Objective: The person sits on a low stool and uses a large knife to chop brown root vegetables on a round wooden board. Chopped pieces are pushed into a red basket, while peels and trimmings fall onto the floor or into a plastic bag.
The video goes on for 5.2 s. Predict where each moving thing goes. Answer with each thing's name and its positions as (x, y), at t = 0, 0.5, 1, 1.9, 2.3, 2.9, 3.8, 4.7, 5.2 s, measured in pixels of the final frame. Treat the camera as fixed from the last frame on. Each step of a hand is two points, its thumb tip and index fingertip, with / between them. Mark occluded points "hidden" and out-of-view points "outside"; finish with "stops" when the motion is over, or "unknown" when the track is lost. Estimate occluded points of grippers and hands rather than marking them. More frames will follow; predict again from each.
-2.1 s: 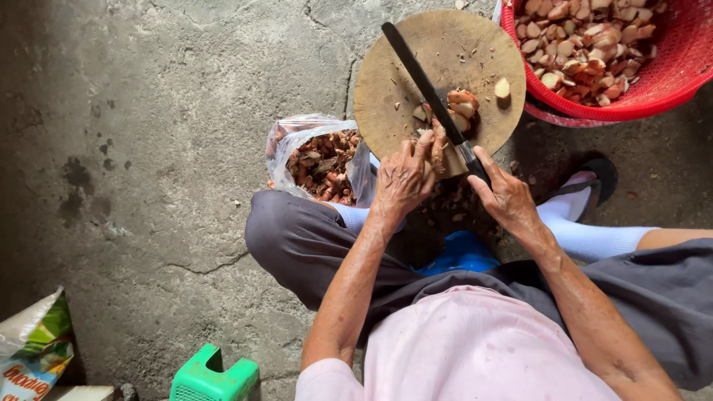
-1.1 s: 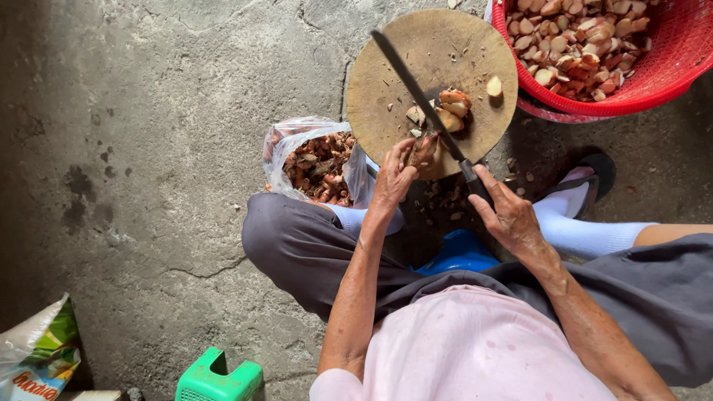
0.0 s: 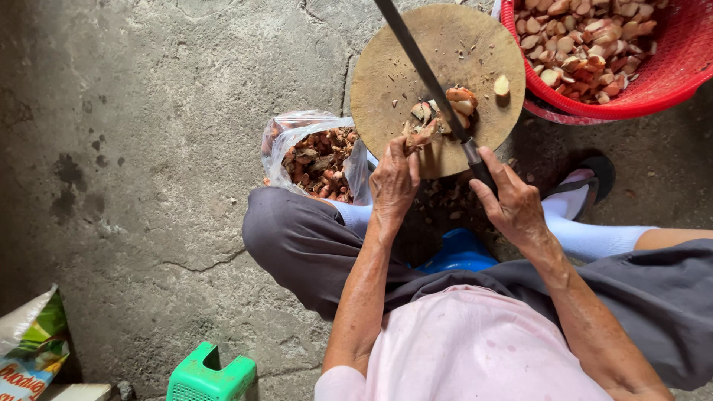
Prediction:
large black-handled knife: (435, 89) (427, 94) (433, 113) (430, 105) (447, 139) (563, 58) (542, 97) (450, 79) (451, 82)
knobbly brown root: (420, 137) (421, 139) (413, 135) (403, 144) (399, 141) (474, 78) (421, 109) (442, 126) (443, 123)
left hand: (412, 150)/(404, 139) (415, 151)/(405, 141) (412, 150)/(399, 137) (398, 155)/(386, 146) (391, 149)/(378, 142) (470, 86)/(456, 81) (407, 122)/(400, 121) (445, 134)/(431, 132) (444, 135)/(428, 130)
right hand: (475, 185)/(487, 149) (476, 187)/(483, 149) (471, 189)/(475, 157) (477, 193)/(483, 156) (492, 209)/(496, 174) (570, 157)/(598, 120) (557, 183)/(581, 148) (490, 181)/(503, 143) (490, 177)/(502, 137)

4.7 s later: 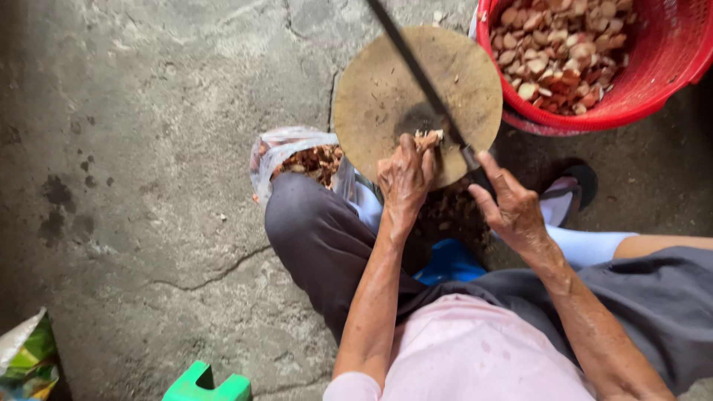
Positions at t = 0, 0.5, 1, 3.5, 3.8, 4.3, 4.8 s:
large black-handled knife: (432, 95) (433, 98) (429, 109) (448, 99) (448, 101) (461, 124) (453, 102)
left hand: (430, 148)/(416, 146) (429, 149)/(413, 144) (422, 153)/(414, 141) (395, 136)/(411, 137) (405, 147)/(403, 140) (421, 146)/(425, 144) (411, 142)/(417, 134)
right hand: (475, 193)/(486, 156) (474, 189)/(484, 151) (466, 182)/(473, 148) unknown

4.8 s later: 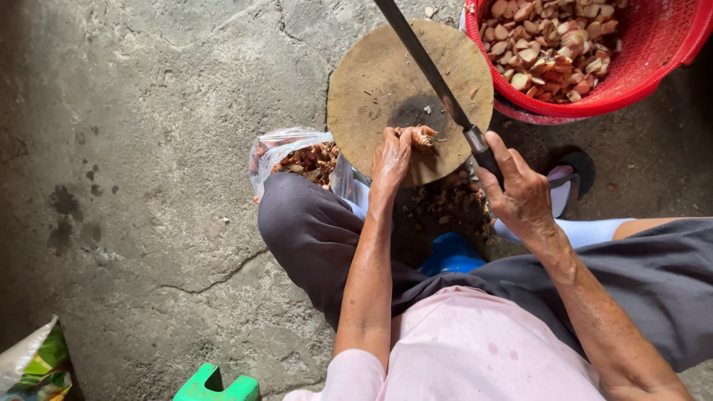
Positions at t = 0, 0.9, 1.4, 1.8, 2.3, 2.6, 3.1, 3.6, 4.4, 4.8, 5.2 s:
large black-handled knife: (446, 96) (433, 100) (417, 126) (446, 99) (530, 68) (447, 117) (442, 110) (445, 114) (428, 108) (432, 118) (449, 101)
knobbly brown root: (420, 137) (424, 131) (424, 134) (417, 137) (417, 137) (409, 130) (435, 132) (427, 139) (425, 137) (422, 141) (427, 140)
left hand: (407, 138)/(413, 130) (407, 135)/(392, 118) (409, 138)/(401, 129) (403, 140)/(394, 131) (402, 141)/(396, 133) (401, 135)/(391, 123) (429, 146)/(426, 130) (417, 151)/(411, 139) (413, 151)/(408, 140) (411, 153)/(404, 144) (415, 161)/(406, 152)
right hand: (479, 175)/(491, 138) (474, 178)/(481, 144) (466, 183)/(459, 152) (486, 169)/(491, 136) (541, 141)/(562, 107) (482, 180)/(492, 145) (479, 188)/(488, 151) (480, 187)/(487, 149) (470, 184)/(473, 148) (472, 182)/(472, 153) (471, 177)/(480, 140)

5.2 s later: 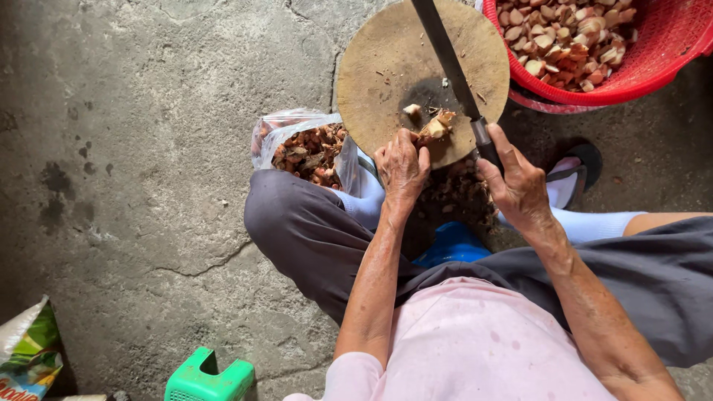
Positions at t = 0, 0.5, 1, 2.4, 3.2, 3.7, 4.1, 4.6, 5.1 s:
large black-handled knife: (460, 87) (439, 110) (420, 113) (496, 93) (495, 94) (456, 95) (433, 104) (440, 88) (439, 99)
knobbly brown root: (436, 127) (430, 132) (419, 136) (432, 89) (455, 120) (438, 122) (438, 122) (438, 122) (430, 127)
left hand: (422, 149)/(413, 139) (424, 144)/(421, 131) (418, 144)/(415, 142) (438, 106)/(434, 95) (454, 144)/(449, 140) (432, 132)/(418, 134) (433, 134)/(418, 136) (431, 135)/(416, 135) (433, 137)/(429, 140)
right hand: (480, 166)/(492, 128) (476, 177)/(479, 146) (460, 176)/(463, 141) (515, 176)/(524, 139) (518, 178)/(535, 140) (495, 185)/(506, 147) (469, 174)/(472, 138) (476, 170)/(483, 132) (476, 168)/(479, 133)

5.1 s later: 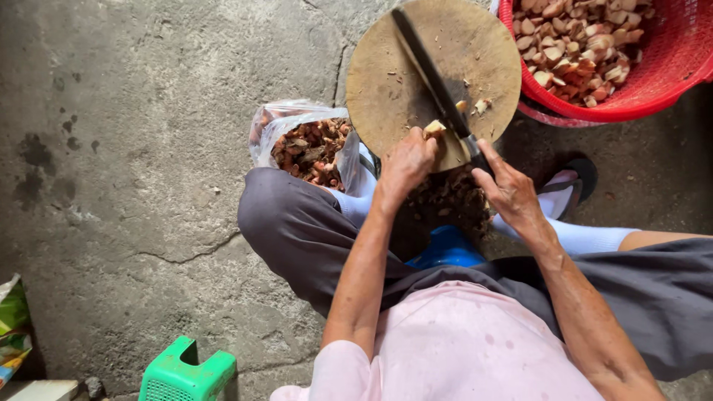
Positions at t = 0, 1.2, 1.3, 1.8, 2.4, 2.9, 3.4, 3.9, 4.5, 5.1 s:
large black-handled knife: (446, 102) (441, 93) (453, 92) (448, 92) (420, 108) (407, 111) (425, 130) (438, 114) (416, 111) (429, 88)
knobbly brown root: (433, 129) (432, 122) (434, 121) (434, 122) (433, 121) (430, 118) (428, 118) (420, 121) stops
left hand: (436, 140)/(431, 142) (420, 123)/(411, 122) (422, 123)/(412, 124) (420, 126)/(411, 123) (416, 125)/(408, 122) (410, 138)/(404, 125) (409, 138)/(401, 129) (413, 129)/(406, 125) stops
right hand: (477, 174)/(483, 140) (474, 175)/(483, 138) (475, 173)/(486, 136) (472, 175)/(482, 139) (457, 179)/(464, 143) (449, 185)/(447, 153) (470, 201)/(467, 168) (469, 186)/(476, 151) (460, 179)/(459, 146) (473, 173)/(480, 137)

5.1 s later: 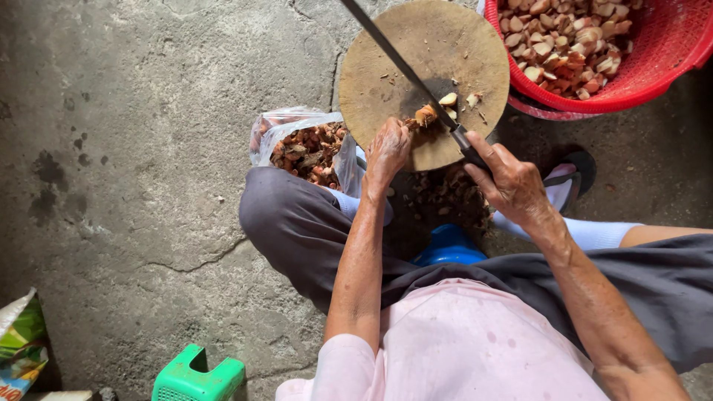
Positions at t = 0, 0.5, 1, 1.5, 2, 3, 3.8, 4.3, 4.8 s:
large black-handled knife: (421, 89) (422, 107) (405, 108) (422, 132) (509, 115) (466, 78) (454, 76) (443, 80) (443, 80)
knobbly brown root: (418, 119) (416, 124) (416, 127) (387, 135) hidden hidden hidden hidden hidden
small heap of root chunks: (447, 106) (447, 106) (447, 106) (447, 106) (508, 76) hidden hidden hidden hidden
left hand: (406, 126)/(399, 126) (405, 130)/(399, 130) (409, 133)/(404, 133) (386, 140)/(384, 142) (436, 188)/(432, 176) (540, 194)/(555, 163) (288, 204)/(289, 198) (300, 209)/(296, 206) (270, 198)/(268, 196)
right hand: (470, 170)/(474, 134) (461, 171)/(461, 135) (456, 173)/(450, 141) (473, 189)/(467, 157) (538, 186)/(547, 153) (494, 142)/(499, 109) (477, 148)/(490, 126) (338, 157)/(331, 139) (348, 150)/(346, 149)

